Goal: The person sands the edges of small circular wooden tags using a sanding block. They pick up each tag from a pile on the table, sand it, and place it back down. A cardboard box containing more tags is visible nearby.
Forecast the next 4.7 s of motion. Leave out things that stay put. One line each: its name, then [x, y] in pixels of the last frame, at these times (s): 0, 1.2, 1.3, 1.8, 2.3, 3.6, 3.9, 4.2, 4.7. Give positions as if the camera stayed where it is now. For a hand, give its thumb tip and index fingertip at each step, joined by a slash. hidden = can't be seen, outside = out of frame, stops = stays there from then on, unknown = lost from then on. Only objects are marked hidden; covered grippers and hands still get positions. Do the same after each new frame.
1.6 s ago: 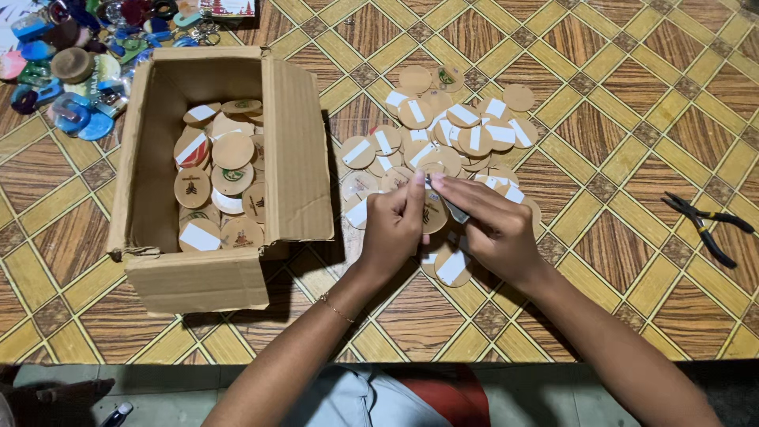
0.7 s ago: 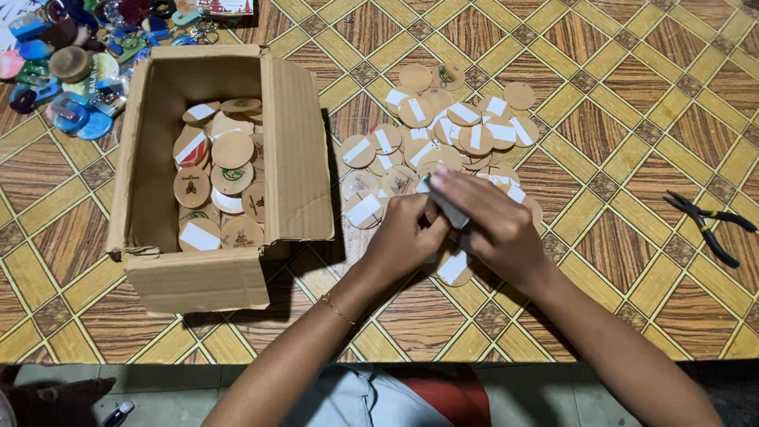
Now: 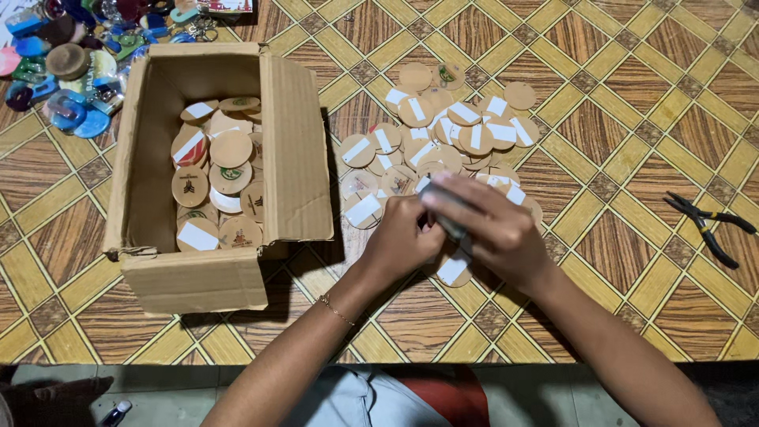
dark gray sandpaper piece: [446, 211] [460, 202] [465, 199] [459, 204] [469, 198] [490, 186] [491, 186] [495, 183] [489, 190]
round wooden tag with narrow white label: [427, 218] [437, 200] [438, 200] [429, 195] [432, 195] [441, 180] [441, 183] [445, 189] [437, 181]
left hand: [443, 221]/[431, 236] [443, 199]/[446, 209] [446, 200]/[457, 204] [422, 192]/[442, 166] [414, 196]/[449, 166] [447, 186]/[433, 167] [448, 187]/[438, 166] [455, 194]/[447, 163] [443, 186]/[435, 148]
right hand: [436, 223]/[421, 201] [484, 208]/[440, 183] [483, 208]/[446, 180] [486, 208]/[443, 191] [490, 210]/[448, 181] [470, 173]/[478, 204] [471, 175]/[477, 213] [474, 172]/[476, 214] [466, 184]/[475, 217]

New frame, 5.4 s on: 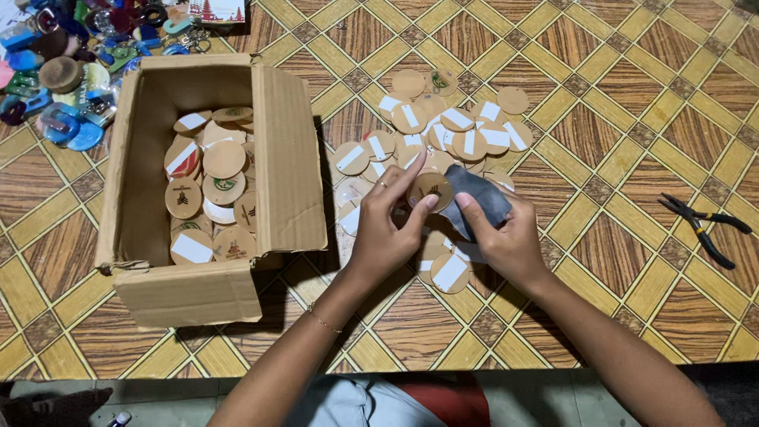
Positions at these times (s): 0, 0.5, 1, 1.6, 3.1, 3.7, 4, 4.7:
round wooden tag with narrow white label: [431, 192] [437, 202] [430, 198] [440, 208] [415, 184] [429, 193] [428, 194] [432, 201]
left hand: [431, 197]/[423, 151] [436, 206]/[431, 161] [431, 202]/[427, 154] [445, 212]/[443, 178] [422, 181]/[417, 166] [444, 196]/[434, 185] [441, 196]/[430, 178] [445, 205]/[437, 173]
right hand: [456, 195]/[464, 221] [460, 190]/[466, 218] [457, 192]/[462, 217] [466, 191]/[463, 204] [463, 185]/[472, 219] [464, 181]/[467, 202] [453, 189]/[460, 215] [457, 189]/[466, 216]

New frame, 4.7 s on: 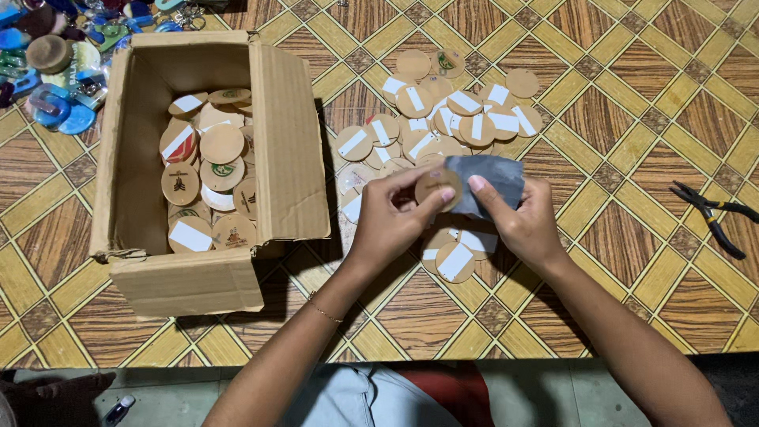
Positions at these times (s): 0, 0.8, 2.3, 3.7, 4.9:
dark gray sandpaper piece: [485, 186] [482, 188] [453, 222] [512, 157] [459, 178]
round wooden tag with narrow white label: [438, 190] [441, 195] [430, 182] hidden [215, 205]
left hand: [451, 194]/[444, 160] [455, 200]/[449, 167] [428, 168]/[432, 196] [138, 122]/[209, 205] [437, 179]/[437, 180]
right hand: [465, 178]/[473, 205] [462, 179]/[465, 205] [447, 225]/[444, 204] [505, 156]/[495, 131] [465, 171]/[462, 169]

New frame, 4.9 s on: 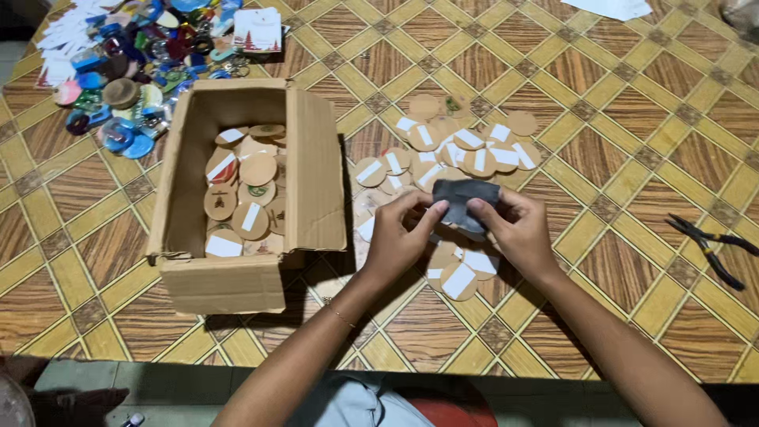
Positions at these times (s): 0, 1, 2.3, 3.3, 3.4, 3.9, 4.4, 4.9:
dark gray sandpaper piece: [465, 204] [462, 189] [470, 171] [452, 200] [455, 198] [440, 216] [451, 203] [441, 217]
round printed wooden tag with white label: hidden hidden [407, 202] [422, 197] stops
left hand: [446, 204]/[445, 206] [444, 186]/[436, 168] [418, 213]/[396, 189] [432, 200]/[431, 205] [433, 199]/[432, 212] [422, 190]/[419, 214] [428, 191]/[431, 217] [430, 186]/[428, 217]
right hand: [471, 198]/[468, 196] [468, 195]/[475, 185] [474, 186]/[480, 163] [455, 231]/[445, 201] [458, 228]/[441, 196] [437, 246]/[422, 218] [446, 230]/[433, 201] [437, 247]/[421, 218]

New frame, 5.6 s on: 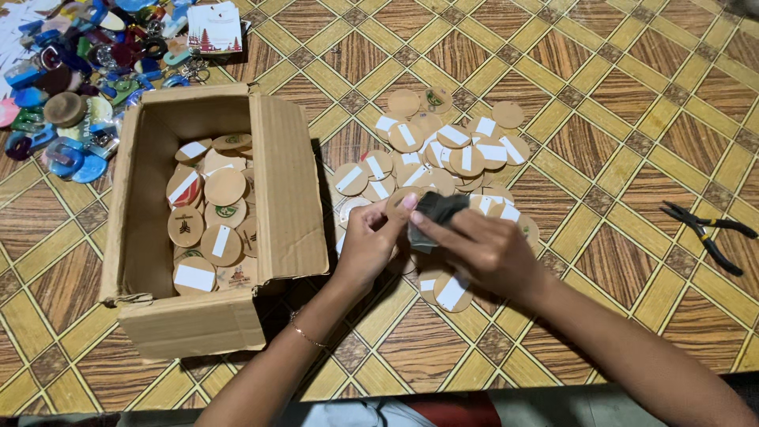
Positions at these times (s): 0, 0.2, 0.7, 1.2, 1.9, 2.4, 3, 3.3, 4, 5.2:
dark gray sandpaper piece: [436, 219] [448, 205] [436, 218] [455, 198] [460, 198] [455, 198] [457, 206] [443, 218] [454, 190] [450, 220]
round printed wooden tag with white label: [407, 206] [412, 208] [409, 199] [415, 201] [418, 205] [433, 216] [432, 222] [434, 221] [439, 218] [425, 210]
left hand: [412, 198]/[416, 227] [418, 208]/[422, 209] [411, 198]/[417, 186] [421, 199]/[431, 190] [428, 201]/[436, 190] [432, 221]/[440, 189] [424, 231]/[438, 198] [424, 231]/[434, 198] [426, 228]/[447, 191] [424, 210]/[434, 196]
right hand: [436, 242]/[413, 221] [449, 233]/[429, 209] [435, 242]/[414, 219] [458, 221]/[432, 199] [460, 222]/[439, 201] [458, 232]/[443, 196] [458, 239]/[445, 208] [445, 250]/[429, 220] [462, 220]/[448, 184] [459, 255]/[443, 225]

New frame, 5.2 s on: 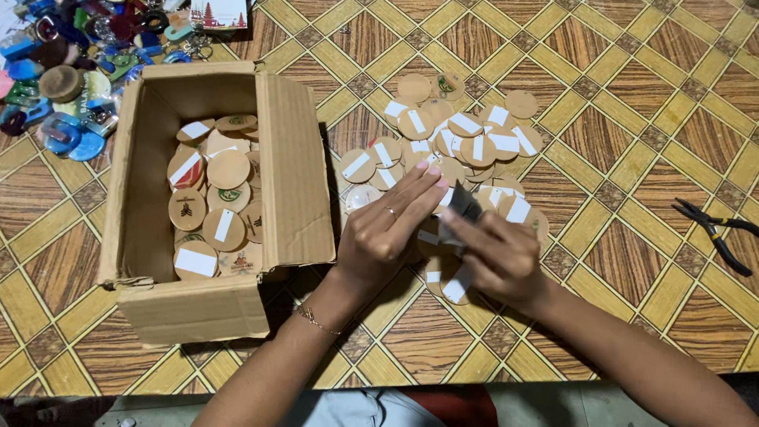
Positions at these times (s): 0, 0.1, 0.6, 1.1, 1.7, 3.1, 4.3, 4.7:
dark gray sandpaper piece: [460, 212] [461, 212] [464, 207] [475, 188] [464, 195] [456, 198] [462, 195] [457, 200]
round printed wooden tag with white label: [439, 202] [441, 201] [445, 198] [448, 203] [426, 197] [422, 199] stops
left hand: [437, 201]/[449, 187] [439, 200]/[451, 188] [444, 201]/[463, 186] [441, 205]/[460, 188] [422, 190]/[436, 186] [419, 192]/[434, 184] [422, 195]/[438, 199] [416, 193]/[434, 191]
right hand: [468, 248]/[453, 218] [465, 240]/[449, 211] [460, 237]/[453, 203] [477, 223]/[468, 185] [462, 223]/[449, 193] [460, 223]/[439, 198] [462, 228]/[445, 196] [460, 231]/[439, 208]

